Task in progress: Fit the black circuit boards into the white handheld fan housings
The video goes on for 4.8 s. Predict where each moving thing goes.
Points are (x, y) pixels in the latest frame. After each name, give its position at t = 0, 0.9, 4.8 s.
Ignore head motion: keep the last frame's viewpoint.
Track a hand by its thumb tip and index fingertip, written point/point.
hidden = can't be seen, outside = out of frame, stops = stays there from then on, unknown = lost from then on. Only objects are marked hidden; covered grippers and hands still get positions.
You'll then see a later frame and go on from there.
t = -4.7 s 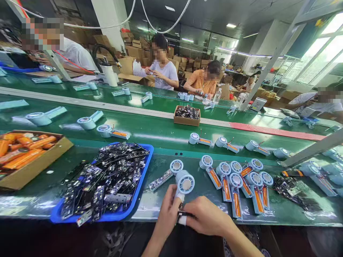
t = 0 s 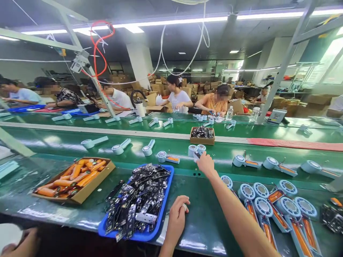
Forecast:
pale blue fan housing: (200, 151) (220, 156) (220, 156)
pale blue fan housing with circuit board: (193, 151) (215, 157) (215, 157)
black circuit board: (198, 155) (222, 159) (222, 159)
left hand: (185, 205)/(190, 206) (181, 199)/(179, 197) (156, 170)/(155, 167)
right hand: (198, 161)/(203, 156) (186, 195)/(183, 187) unknown

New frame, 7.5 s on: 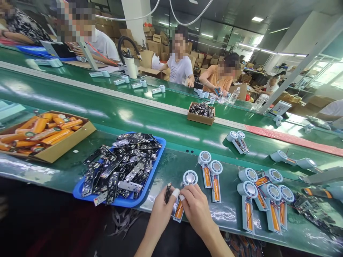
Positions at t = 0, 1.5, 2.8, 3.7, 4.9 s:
black circuit board: (168, 193) (177, 193) (176, 194) stops
left hand: (180, 189)/(178, 194) (173, 198)/(179, 201) (175, 197)/(177, 191) (176, 197)/(177, 188) (176, 201)/(179, 188)
right hand: (184, 195)/(178, 196) (185, 191)/(180, 195) (186, 189)/(181, 191) (187, 189)/(181, 191) (189, 202)/(183, 192)

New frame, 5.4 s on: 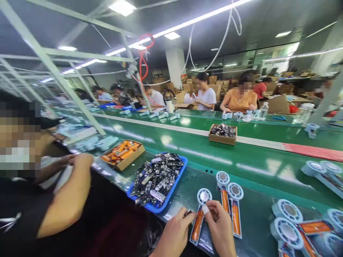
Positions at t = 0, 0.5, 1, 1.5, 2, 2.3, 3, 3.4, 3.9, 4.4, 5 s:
pale blue fan housing with orange battery: (200, 211) (200, 211) (200, 211) (200, 211) (200, 211) (200, 211) (200, 211) (200, 211) (200, 211) (200, 211) (192, 223)
black circuit board: (188, 214) (188, 214) (188, 215) (187, 211) (187, 215) (184, 218) (184, 218) (184, 220) (186, 217) (188, 223) (187, 248)
left hand: (183, 223)/(199, 215) (187, 217)/(190, 207) (188, 217)/(192, 214) (189, 212)/(192, 218) (185, 220)/(193, 212) (184, 220)/(192, 212) (185, 218)/(191, 212) (186, 221)/(192, 213) (184, 219)/(192, 218) (176, 222)/(190, 215) (187, 212)/(192, 230)
right hand: (202, 205)/(201, 204) (198, 207)/(195, 206) (198, 215)/(190, 213) (195, 218)/(187, 214) (198, 215)/(192, 217) (197, 213)/(192, 214) (197, 213)/(191, 217) (197, 215)/(191, 219) (191, 213)/(187, 215) (189, 221)/(189, 213) (185, 227)/(183, 235)

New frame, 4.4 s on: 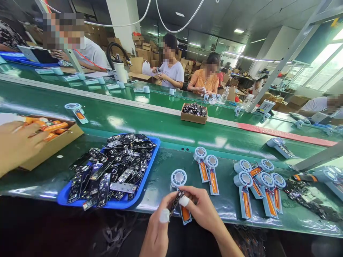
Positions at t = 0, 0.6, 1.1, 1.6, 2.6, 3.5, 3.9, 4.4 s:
pale blue fan housing with orange battery: (181, 191) (176, 201) (176, 197) (176, 193) (175, 192) (173, 197) (175, 195) (175, 191)
black circuit board: (175, 202) (183, 227) (191, 223) (194, 213) (179, 220) (180, 213) (181, 208) (181, 203)
left hand: (163, 207)/(174, 194) (175, 192)/(180, 206) (181, 197)/(184, 194) (178, 201)/(177, 189) (172, 201)/(174, 191) (170, 197)/(176, 191) (176, 203)/(174, 191) (171, 198)/(172, 186)
right hand: (178, 199)/(175, 192) (180, 207)/(175, 215) (188, 198)/(182, 200) (191, 211)/(188, 192) (186, 224)/(187, 224) (181, 213)/(188, 233) (183, 203)/(184, 220) (184, 212)/(181, 193)

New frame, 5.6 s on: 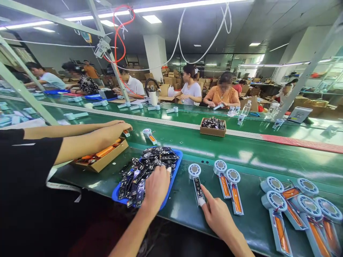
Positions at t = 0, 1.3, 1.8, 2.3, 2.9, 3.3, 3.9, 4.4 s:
pale blue fan housing with orange battery: (222, 176) (218, 198) (217, 205) (216, 199) stops
black circuit board: (198, 189) (189, 188) stops
black circuit board: hidden (191, 212) (201, 217) (203, 214) (205, 211) stops
left hand: (169, 171)/(171, 175) (191, 204)/(192, 202) (211, 214)/(213, 217) unknown
right hand: (204, 203)/(200, 186) (224, 215)/(217, 214) (220, 221)/(213, 215) (215, 210)/(208, 211) (213, 212)/(210, 216) (214, 214)/(210, 216) (211, 210)/(204, 208) (209, 210)/(205, 208)

